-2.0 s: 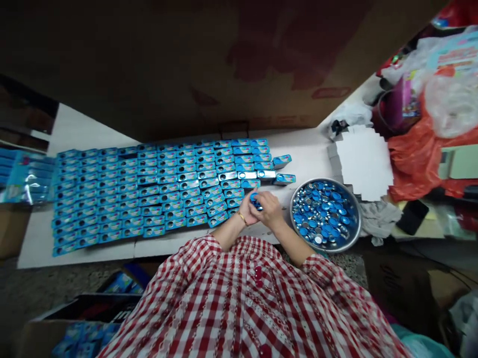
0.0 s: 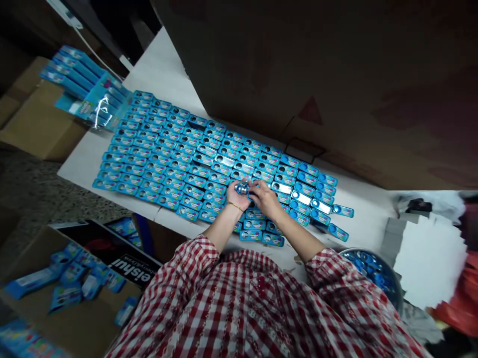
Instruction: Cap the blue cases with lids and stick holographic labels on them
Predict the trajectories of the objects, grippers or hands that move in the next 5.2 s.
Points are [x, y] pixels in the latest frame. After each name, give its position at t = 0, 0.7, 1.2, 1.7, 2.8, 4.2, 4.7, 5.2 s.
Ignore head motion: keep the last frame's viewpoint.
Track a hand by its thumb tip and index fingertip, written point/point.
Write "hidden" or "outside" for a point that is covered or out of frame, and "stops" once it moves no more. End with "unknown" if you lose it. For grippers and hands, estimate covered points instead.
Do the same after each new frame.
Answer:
handful of blue round lids: [242, 188] [243, 188] [245, 196] [256, 207] [242, 208] [244, 226] [245, 232] [247, 243]
left hand: [238, 180]/[246, 177] [241, 179]/[246, 175] [246, 186]/[253, 184] [263, 197]/[261, 197] [246, 194]/[247, 199] [249, 213]/[249, 217] [250, 220]/[251, 224] [253, 233]/[255, 235]
right hand: [249, 195]/[244, 193] [279, 171]/[284, 161] [257, 184]/[253, 180] [263, 199]/[261, 199] unknown

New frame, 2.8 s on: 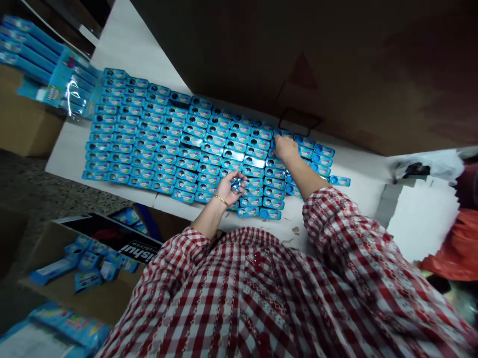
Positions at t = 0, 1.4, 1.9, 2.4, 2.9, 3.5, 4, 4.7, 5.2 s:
handful of blue round lids: [236, 185] [239, 202] [240, 208] [244, 218] [246, 223] [234, 209] [241, 211] [242, 206] [246, 203]
left hand: [239, 170]/[240, 175] [243, 190]/[244, 193] [245, 196]/[246, 200] [249, 208]/[251, 210] [253, 213]/[259, 215] [236, 201]/[241, 199] [247, 205]/[248, 202] [245, 195]/[245, 196] [247, 191]/[247, 193]

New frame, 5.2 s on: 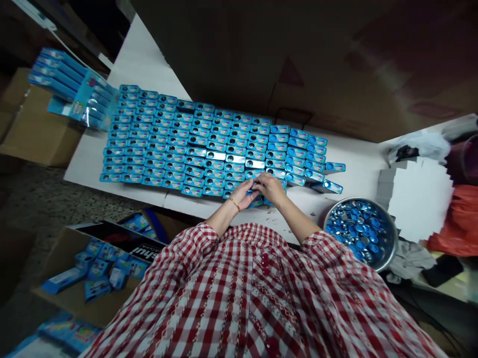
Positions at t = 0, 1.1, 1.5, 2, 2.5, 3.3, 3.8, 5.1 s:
handful of blue round lids: [251, 191] [246, 186] [250, 188] [247, 182] [245, 177] [244, 180] [239, 176] [223, 168]
left hand: [252, 179]/[251, 181] [249, 175]/[250, 176] [256, 175]/[253, 178] [260, 176]/[255, 176] [249, 174]/[250, 167] [250, 174]/[251, 167] [241, 168]/[242, 164] [224, 159]/[227, 157]
right hand: [257, 184]/[255, 181] [270, 173]/[274, 163] [250, 181]/[250, 179] [258, 175]/[257, 175] [270, 163]/[274, 156] [269, 154]/[266, 154] [270, 156]/[274, 147] [259, 123]/[258, 119]

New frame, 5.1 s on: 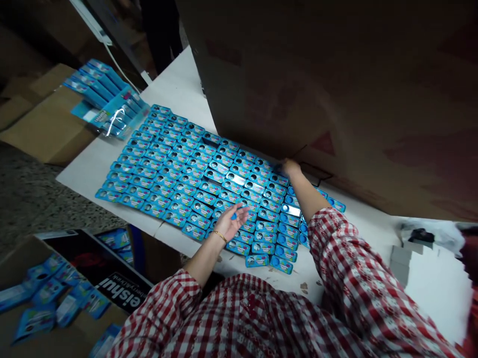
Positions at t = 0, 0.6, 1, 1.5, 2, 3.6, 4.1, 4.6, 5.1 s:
handful of blue round lids: hidden hidden hidden hidden hidden [279, 252] [249, 233] [226, 226] [226, 224]
blue round lid: hidden [243, 208] [256, 202] [278, 172] hidden hidden hidden hidden hidden
left hand: [238, 206]/[242, 205] [238, 198]/[249, 198] [247, 195]/[257, 194] [239, 197]/[243, 195] [243, 211]/[248, 211] [283, 237]/[294, 243] [246, 220]/[254, 222] [220, 214]/[230, 214] [223, 213]/[232, 211]
right hand: [278, 170]/[278, 165] [250, 203]/[244, 198] [255, 205]/[250, 205] [277, 178]/[279, 173] [302, 197]/[305, 188] [276, 262]/[273, 251] [277, 206]/[274, 200] [271, 185]/[274, 180] unknown

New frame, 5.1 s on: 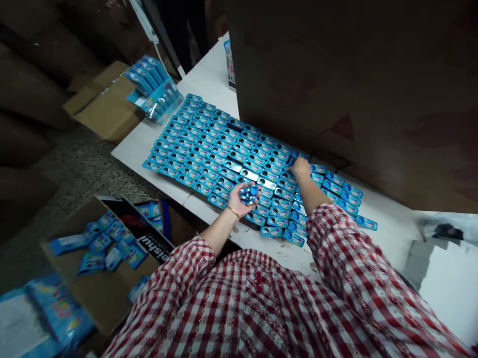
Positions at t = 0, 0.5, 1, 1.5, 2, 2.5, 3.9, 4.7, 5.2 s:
handful of blue round lids: [248, 194] [230, 210] [220, 210] [236, 204] [254, 198] [259, 196] [259, 194] [261, 198] [261, 198]
blue round lid: hidden hidden hidden hidden hidden hidden hidden [265, 189] [281, 188]
left hand: [246, 184]/[254, 184] [228, 201]/[234, 199] [217, 202]/[223, 200] [234, 193]/[238, 195] [254, 188]/[258, 189] [260, 187]/[265, 187] [260, 185]/[262, 186] [263, 187]/[265, 188] [263, 187]/[265, 191]

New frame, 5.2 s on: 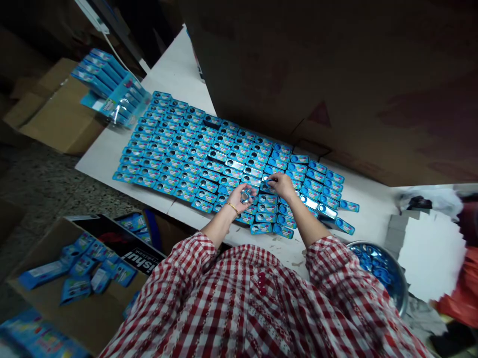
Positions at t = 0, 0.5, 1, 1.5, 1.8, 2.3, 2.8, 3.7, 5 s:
handful of blue round lids: [246, 195] [240, 191] [247, 203] [250, 204] [250, 207] [238, 206] [237, 209] [235, 211] [230, 213]
left hand: [247, 184]/[249, 187] [238, 182]/[243, 184] [245, 186]/[251, 194] [252, 186]/[255, 193] [256, 190]/[255, 195] [241, 188]/[239, 194] [243, 192]/[241, 198] [233, 194]/[239, 204] [232, 205]/[235, 206]
right hand: [267, 183]/[264, 181] [264, 188]/[267, 178] [248, 194]/[241, 190] [255, 192]/[256, 189] [253, 193]/[256, 190] [266, 192]/[264, 189] unknown

